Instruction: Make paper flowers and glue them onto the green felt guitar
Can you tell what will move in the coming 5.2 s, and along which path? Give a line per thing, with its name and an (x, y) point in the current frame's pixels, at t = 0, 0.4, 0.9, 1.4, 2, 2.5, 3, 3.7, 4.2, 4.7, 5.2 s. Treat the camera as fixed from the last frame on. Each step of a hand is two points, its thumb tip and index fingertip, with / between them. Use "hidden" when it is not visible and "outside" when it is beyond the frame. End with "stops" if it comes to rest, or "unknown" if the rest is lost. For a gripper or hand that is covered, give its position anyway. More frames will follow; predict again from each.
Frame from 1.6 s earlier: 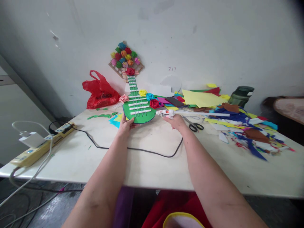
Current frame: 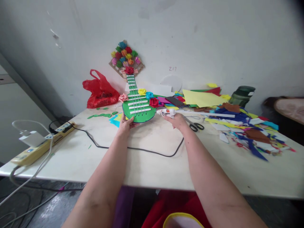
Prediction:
green felt guitar: (138, 105) (138, 105) (139, 105) (138, 104) (137, 104) (136, 103) (129, 100) (135, 100) (139, 102) stops
white hot glue gun: (168, 113) (168, 113) (167, 112) (167, 112) (168, 112) (170, 111) (166, 115) (153, 122) stops
magenta paper flower: hidden hidden hidden hidden hidden hidden hidden (180, 120) (178, 120) (177, 123) (175, 126)
left hand: (136, 117)/(129, 109) (136, 118)/(129, 109) (137, 118)/(129, 109) (136, 118)/(129, 109) (135, 118)/(129, 109) (135, 117)/(128, 108) (130, 114)/(121, 106) (134, 115)/(126, 106) (137, 116)/(129, 106) stops
right hand: (164, 117)/(167, 120) (164, 116)/(167, 119) (164, 117)/(166, 120) (163, 117)/(166, 120) (164, 117)/(167, 120) (167, 115)/(169, 120) (162, 119)/(166, 116) (158, 119)/(160, 117) (183, 118)/(183, 118) (180, 120)/(179, 120) (179, 119)/(178, 118)

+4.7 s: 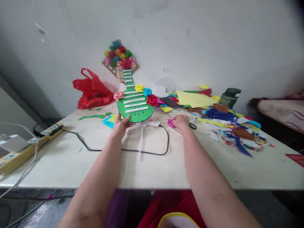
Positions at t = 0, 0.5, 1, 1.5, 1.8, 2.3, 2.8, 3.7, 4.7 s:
magenta paper flower: (171, 124) (170, 126) (170, 126) (170, 129) (169, 125) (167, 115) (158, 114) (159, 113) (155, 115)
right hand: (174, 120)/(173, 120) (173, 120)/(172, 118) (170, 125)/(170, 123) (171, 128)/(169, 127) (171, 127)/(169, 123) (168, 116)/(167, 112) (160, 115)/(160, 113) (162, 114)/(162, 111) (157, 116)/(162, 110)

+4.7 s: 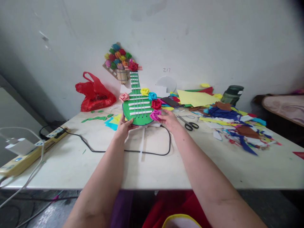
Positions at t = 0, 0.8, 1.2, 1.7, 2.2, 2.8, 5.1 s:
right hand: (158, 116)/(162, 110) (158, 115)/(163, 109) (158, 115)/(163, 109) (158, 114)/(160, 110) (158, 115)/(157, 114) (158, 115)/(158, 111) (160, 118)/(159, 111)

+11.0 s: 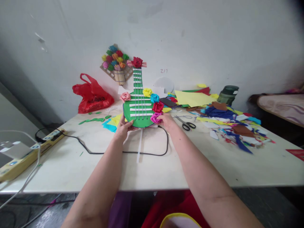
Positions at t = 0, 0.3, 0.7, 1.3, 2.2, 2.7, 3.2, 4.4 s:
green felt guitar: (140, 105) (139, 105) (140, 105) (135, 106) (126, 106) (129, 106) (133, 106) (132, 105)
magenta paper flower: (156, 118) (156, 118) (156, 118) (153, 113) (145, 108) (149, 109) (152, 111) (151, 110)
left hand: (135, 121)/(128, 110) (135, 121)/(128, 110) (135, 121)/(128, 111) (133, 120)/(126, 111) (129, 119)/(119, 113) (130, 119)/(122, 112) stops
right hand: (157, 119)/(156, 116) (157, 118)/(156, 115) (157, 118)/(156, 115) (159, 112)/(158, 110) (154, 115)/(155, 118) (159, 112)/(158, 114) (158, 114)/(157, 116) (171, 107)/(171, 107)

